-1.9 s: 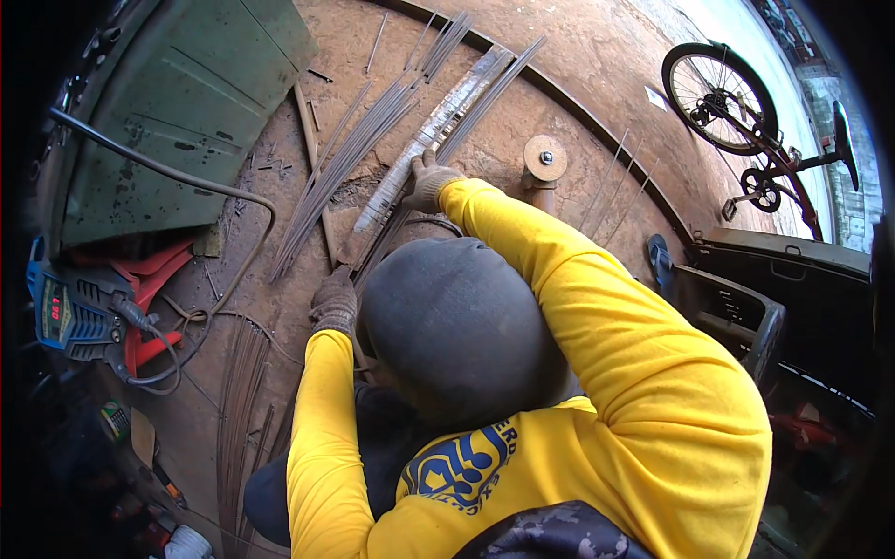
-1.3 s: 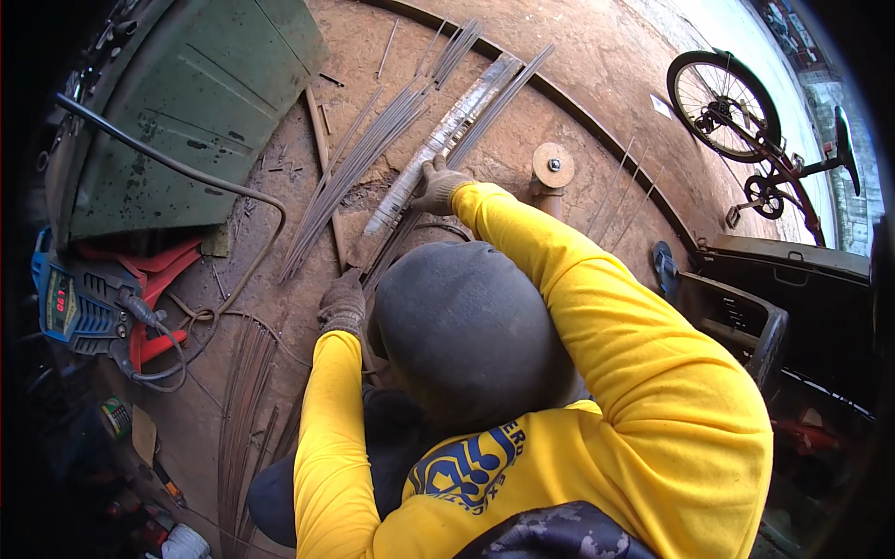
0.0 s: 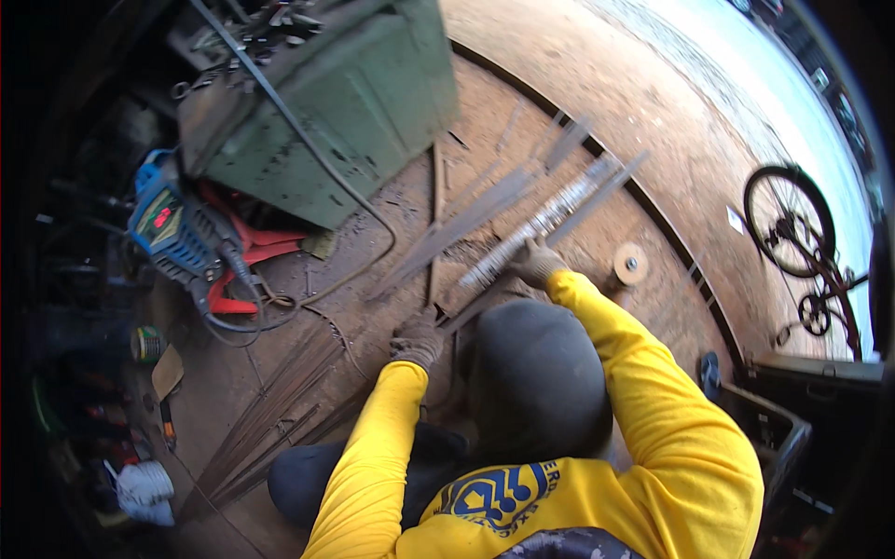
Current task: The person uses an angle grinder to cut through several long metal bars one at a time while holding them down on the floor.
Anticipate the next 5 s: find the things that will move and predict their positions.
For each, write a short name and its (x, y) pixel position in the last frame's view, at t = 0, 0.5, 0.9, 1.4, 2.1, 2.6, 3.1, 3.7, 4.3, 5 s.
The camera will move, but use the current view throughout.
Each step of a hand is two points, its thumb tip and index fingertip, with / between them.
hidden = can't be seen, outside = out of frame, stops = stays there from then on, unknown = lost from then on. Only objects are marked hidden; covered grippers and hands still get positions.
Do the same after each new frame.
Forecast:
orange angle grinder: (620, 277) (620, 277) (620, 277) (620, 277) (635, 270) (601, 231) (423, 210) (420, 198) (433, 195) (498, 191)
bundle of long thin metal bars: (492, 291) (499, 304) (483, 298) (464, 312) (478, 315) (496, 298) (425, 345) stops
left hand: (438, 323)/(430, 305) (434, 328)/(424, 314) (429, 326)/(423, 316) (414, 343)/(411, 334) (445, 338)/(440, 333) (475, 316)/(476, 310) (436, 253)/(421, 241) (420, 261)/(412, 226) (438, 256)/(426, 231) (511, 266)/(508, 251)
right hand: (511, 265)/(530, 239) (582, 324)/(599, 298) (599, 396)/(620, 384) (583, 379)/(589, 389) (594, 356)/(602, 355) (586, 324)/(594, 315) (503, 297)/(507, 258) (456, 314)/(447, 287) (449, 275)/(452, 225) (456, 270)/(472, 226)

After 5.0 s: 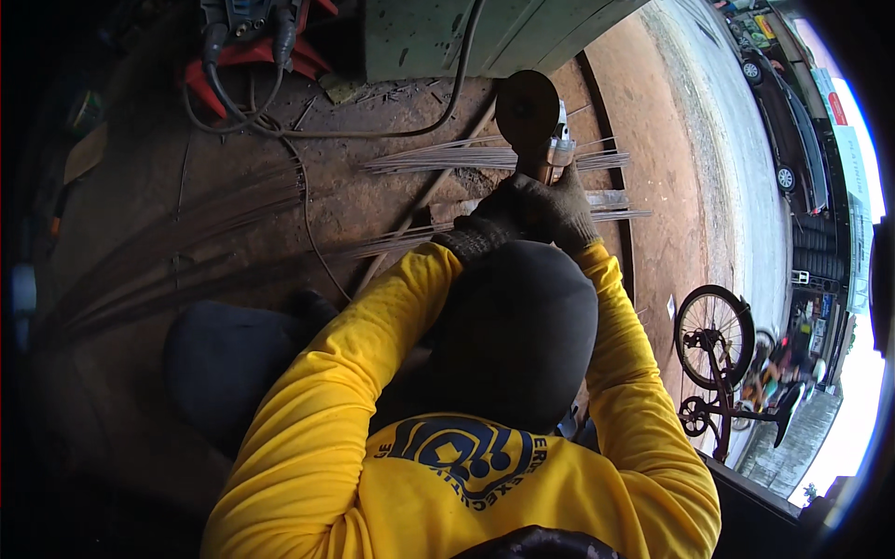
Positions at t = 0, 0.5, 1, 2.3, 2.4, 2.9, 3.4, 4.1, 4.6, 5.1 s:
orange angle grinder: (545, 147) (569, 215) (557, 259) (520, 251) (521, 251) (521, 250) (524, 249) (545, 257) (541, 256) (534, 250)
bundle of long thin metal bars: (434, 233) (482, 225) (473, 227) (466, 227) (467, 227) (466, 228) (470, 226) stops
left hand: (547, 212)/(551, 199) (441, 214)/(430, 206) (412, 229)/(399, 227) (412, 228)/(393, 233) (414, 228)/(395, 234) (413, 229)/(393, 234) (416, 227)/(396, 232) (432, 224)/(414, 226) (425, 223)/(407, 226) (419, 223)/(400, 228)
right hand: (516, 181)/(542, 157) (550, 238)/(564, 224) (542, 281)/(562, 269) (511, 274)/(535, 255) (511, 273)/(533, 253) (509, 270)/(535, 253) (511, 269)/(536, 254) (532, 276)/(556, 263) (528, 277)/(551, 260) (522, 271)/(545, 255)

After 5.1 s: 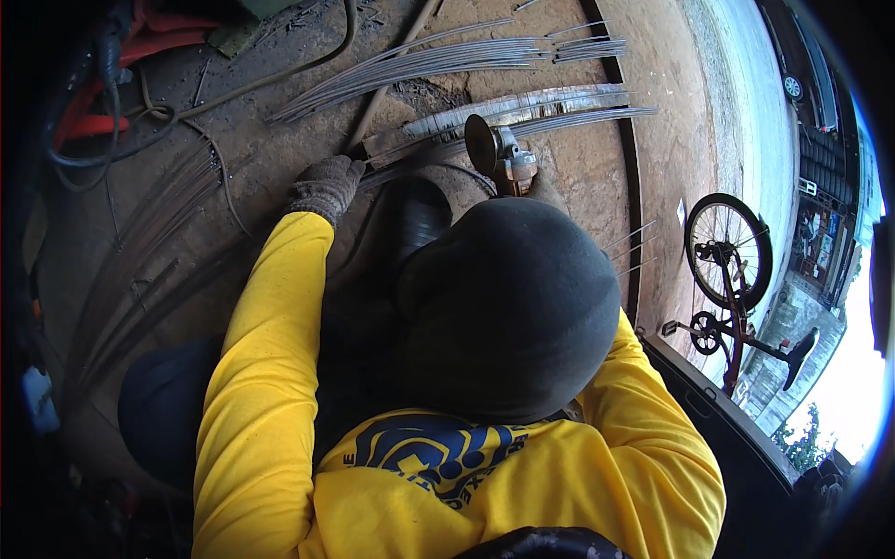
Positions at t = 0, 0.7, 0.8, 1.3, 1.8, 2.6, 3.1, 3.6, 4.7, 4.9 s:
right hand: (496, 198)/(524, 172) (489, 195)/(523, 165) (490, 193)/(525, 165) (493, 190)/(522, 162) (491, 190)/(517, 162) (487, 186)/(517, 155) (487, 189)/(523, 157) stops

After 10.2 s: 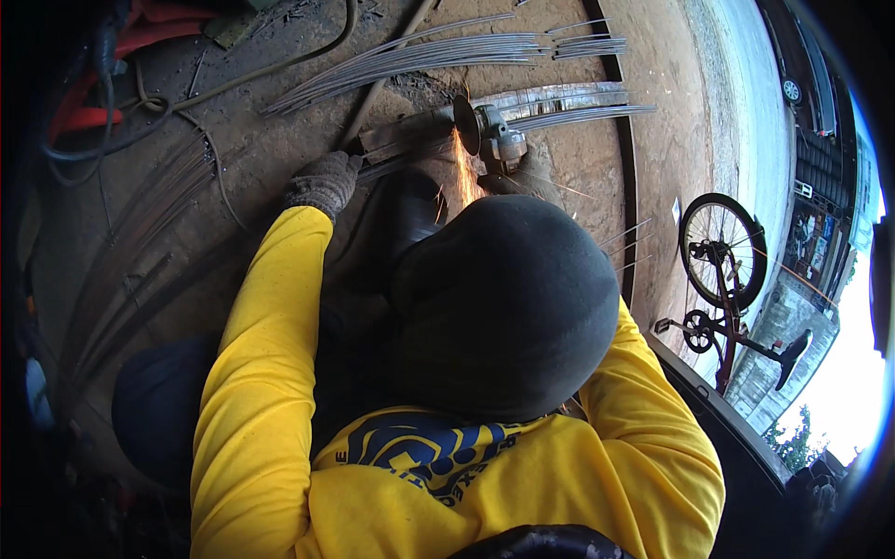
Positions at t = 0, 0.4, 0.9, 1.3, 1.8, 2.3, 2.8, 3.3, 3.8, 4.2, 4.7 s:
orange angle grinder: (501, 143) (505, 145) (506, 147) (509, 145) (508, 146) (509, 139) (530, 152) (508, 148) (500, 142) (500, 139) (501, 135)
right hand: (481, 175)/(511, 145) (488, 181)/(519, 151) (488, 185)/(525, 152) (488, 179)/(521, 147) (488, 182)/(523, 150) (487, 176)/(521, 151) (505, 186)/(541, 164) (489, 187)/(522, 159) (484, 179)/(521, 150) (486, 175)/(520, 144) (485, 170)/(521, 140)

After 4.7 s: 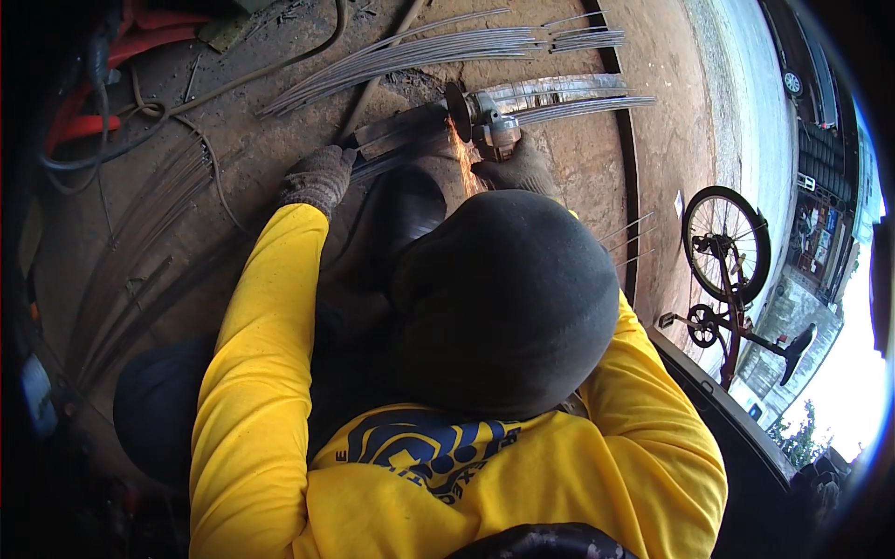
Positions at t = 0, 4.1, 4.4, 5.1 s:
orange angle grinder: (492, 130) hidden (544, 174) (534, 183)
bundle of long thin metal bars: (415, 147) (412, 151) (391, 152) (398, 150)
left hand: (350, 147)/(333, 157) (334, 153)/(327, 147) (292, 178)/(282, 174) (305, 174)/(294, 173)

